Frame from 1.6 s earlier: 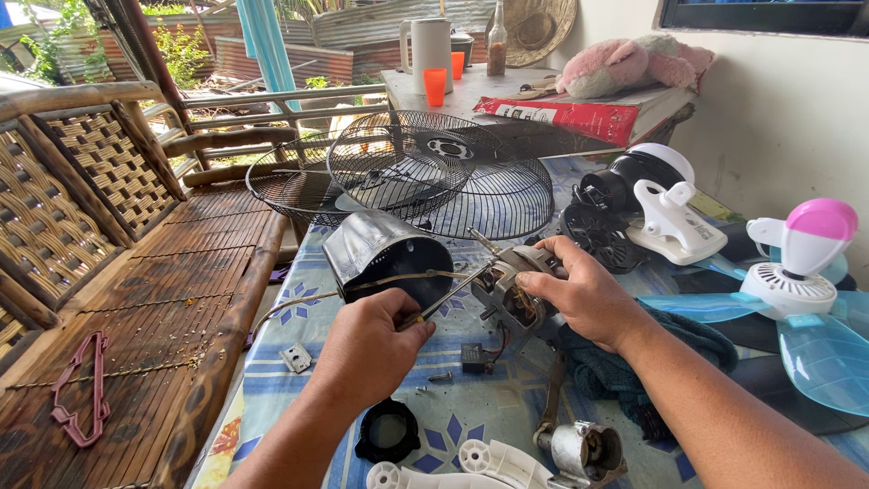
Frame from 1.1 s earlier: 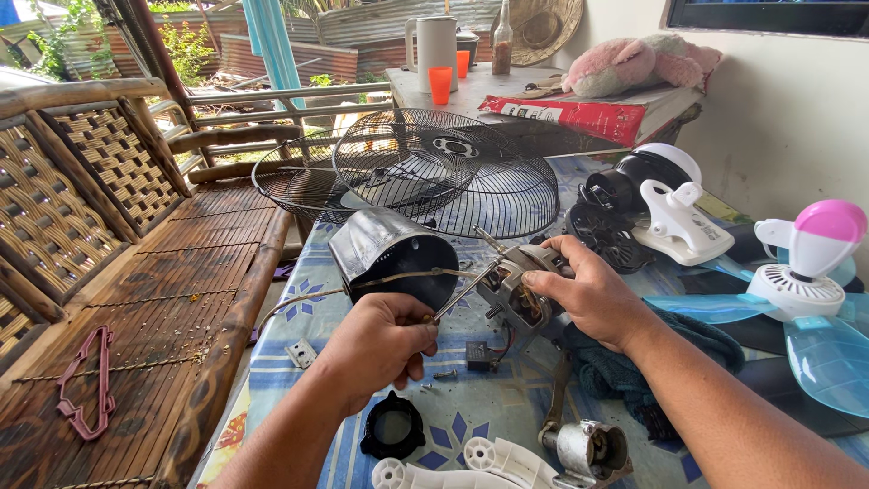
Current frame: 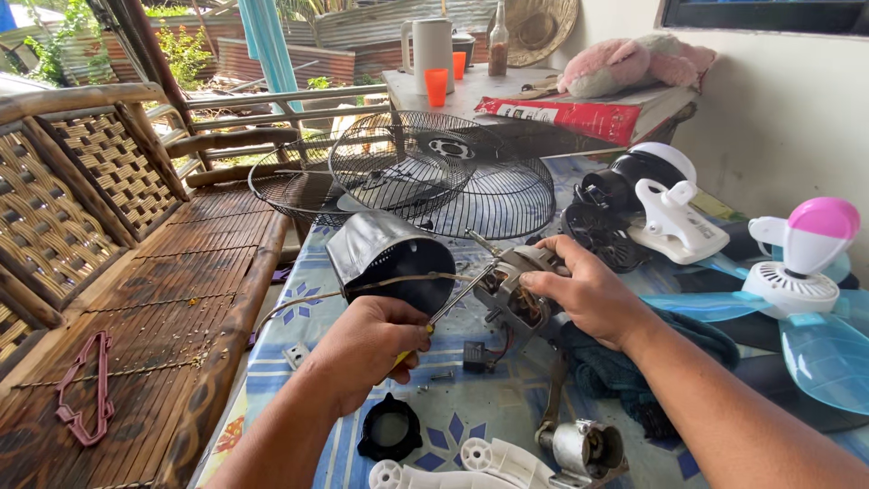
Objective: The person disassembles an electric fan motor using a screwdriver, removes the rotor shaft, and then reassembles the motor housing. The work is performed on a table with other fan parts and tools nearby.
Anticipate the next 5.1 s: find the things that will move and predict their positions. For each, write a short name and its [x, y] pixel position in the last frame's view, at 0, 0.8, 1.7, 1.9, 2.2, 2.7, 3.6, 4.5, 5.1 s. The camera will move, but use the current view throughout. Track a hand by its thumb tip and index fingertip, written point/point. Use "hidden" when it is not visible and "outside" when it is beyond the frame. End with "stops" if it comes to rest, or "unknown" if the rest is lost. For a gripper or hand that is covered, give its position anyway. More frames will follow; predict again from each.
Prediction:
yellow-handled screwdriver: [439, 315] [443, 314] [440, 314] [432, 314] [446, 301] [440, 313] [429, 301] [456, 314] [463, 317]
left hand: [427, 338]/[434, 334] [442, 334]/[438, 351] [424, 335]/[438, 333] [416, 317]/[435, 310] [430, 327]/[437, 303] [427, 334]/[426, 321] [415, 318]/[417, 302] [449, 334]/[442, 326] [452, 336]/[450, 327]
right hand: [529, 277]/[526, 258] [530, 280]/[527, 258] [530, 279]/[526, 258] [530, 277]/[526, 259] [532, 273]/[527, 258] [534, 278]/[528, 259] [533, 277]/[531, 254] [500, 305]/[539, 237] [498, 323]/[523, 228]

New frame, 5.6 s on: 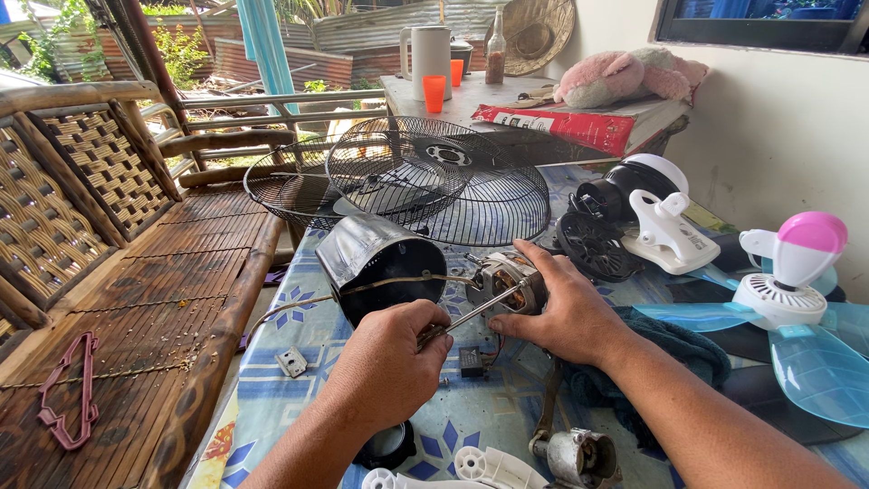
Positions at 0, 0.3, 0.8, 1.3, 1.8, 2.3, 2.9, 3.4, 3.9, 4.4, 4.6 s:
yellow-handled screwdriver: [458, 323] [460, 325] [445, 311] [430, 302] [422, 292] [429, 297] [431, 320] [440, 326] [456, 326] [446, 334] [452, 341]
left hand: [448, 341]/[448, 329] [454, 338]/[450, 342] [439, 312]/[431, 288] [397, 297]/[399, 315] [368, 281]/[385, 281] [413, 309]/[410, 296] [416, 321]/[417, 332] [443, 341]/[426, 318] [448, 348]/[441, 349] [441, 353]/[459, 339] [436, 338]/[447, 348]

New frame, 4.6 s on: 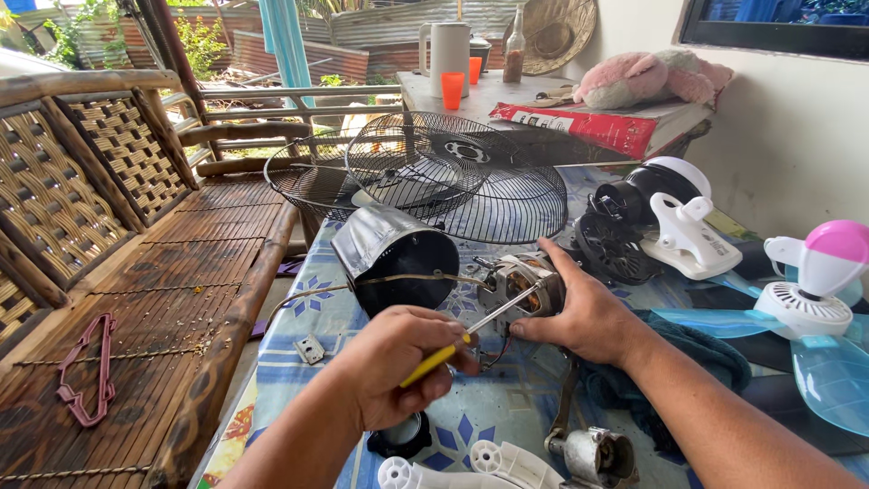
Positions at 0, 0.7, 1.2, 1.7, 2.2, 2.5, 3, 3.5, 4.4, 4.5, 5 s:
yellow-handled screwdriver: [468, 336] [482, 333] [475, 328] [449, 319] [458, 319] [456, 319] [452, 322] [466, 311] [455, 319] stops
left hand: [453, 331]/[463, 342] [482, 342]/[485, 358] [463, 349]/[467, 362] [447, 334]/[444, 340] [456, 336]/[456, 346] [456, 332]/[457, 352] [452, 325]/[454, 340] [444, 356]/[442, 339] [450, 339]/[466, 329] [452, 345]/[467, 330] [450, 351]/[460, 335]
right hand: [513, 333]/[541, 234] [516, 334]/[530, 245] [522, 337]/[528, 250] [530, 318]/[535, 266] [531, 317]/[541, 265] stops

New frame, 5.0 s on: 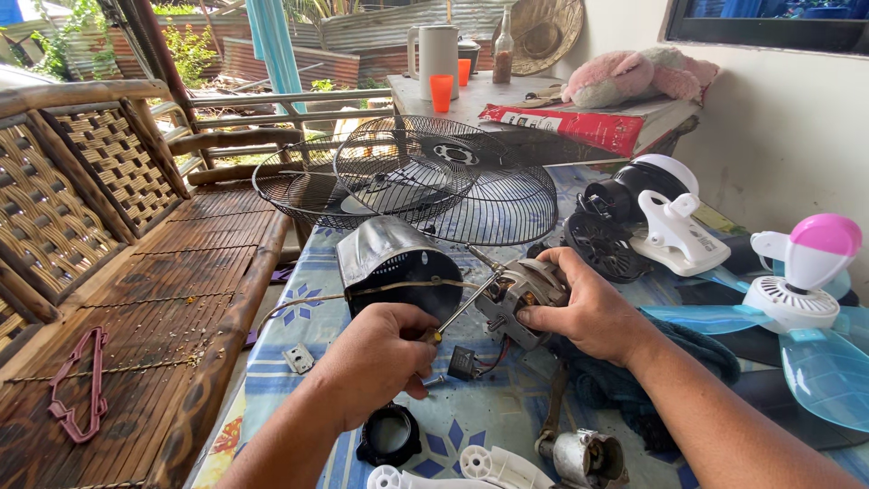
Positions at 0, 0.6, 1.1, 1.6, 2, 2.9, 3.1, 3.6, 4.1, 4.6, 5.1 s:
yellow-handled screwdriver: [445, 325] [443, 321] [422, 313] [462, 356] [465, 339] [462, 342] [470, 347] [461, 330] [463, 323] stops
metal fan motor: [523, 297] [524, 296] [518, 294] [518, 285] stops
left hand: [439, 354]/[449, 337] [440, 341]/[452, 324] [419, 331]/[419, 310] [441, 374]/[450, 361] [444, 362]/[451, 344] [448, 364]/[449, 345] [450, 362]/[464, 331] [440, 342]/[446, 323] [448, 330]/[443, 319] stops
right hand: [522, 318]/[531, 268] [524, 316]/[534, 267] [520, 316]/[525, 258] [521, 262]/[523, 247] [535, 249]/[523, 241] [526, 256]/[521, 241] [530, 252]/[520, 241] [536, 242]/[521, 241] stops

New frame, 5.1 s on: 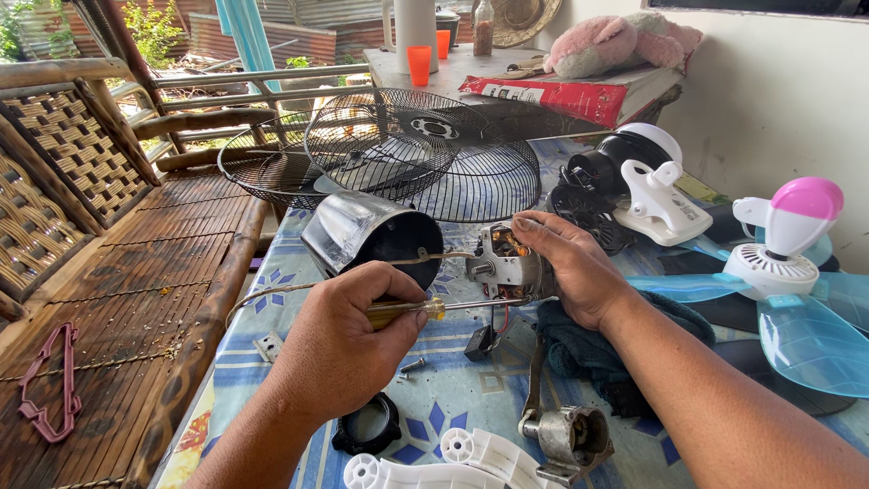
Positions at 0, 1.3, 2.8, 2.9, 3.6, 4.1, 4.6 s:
yellow-handled screwdriver: [443, 307] [461, 315] [463, 312] [463, 314] [469, 315] [467, 320] [464, 327]
left hand: [424, 319]/[422, 304] [437, 331]/[418, 340] [458, 319]/[433, 298] [427, 297]/[428, 317] [447, 332]/[438, 303] [453, 337]/[444, 328] [459, 334]/[450, 339]

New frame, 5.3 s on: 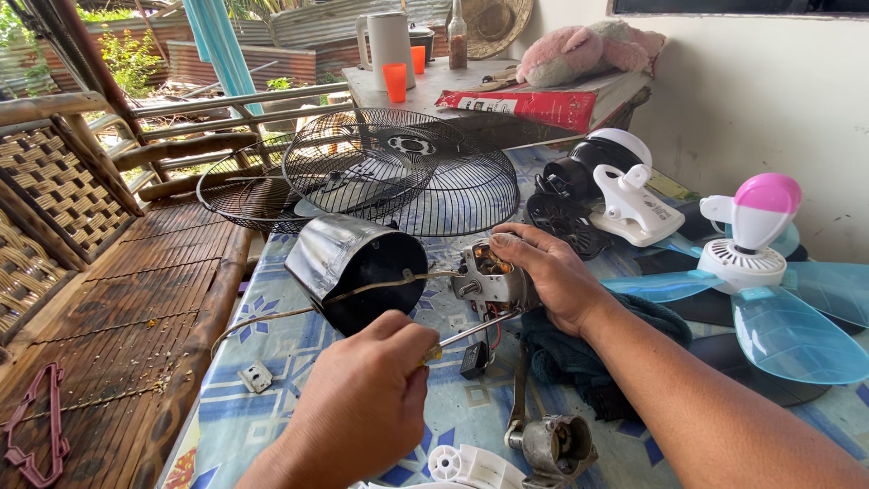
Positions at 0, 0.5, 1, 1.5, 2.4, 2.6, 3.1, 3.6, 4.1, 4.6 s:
left hand: [427, 372]/[434, 352] [428, 351]/[432, 370] [435, 350]/[434, 344] [437, 376]/[434, 356] [429, 377]/[415, 367] [430, 354]/[436, 355] [430, 358]/[434, 332] [436, 368]/[429, 365] [432, 364]/[440, 370] [452, 370]/[445, 353]

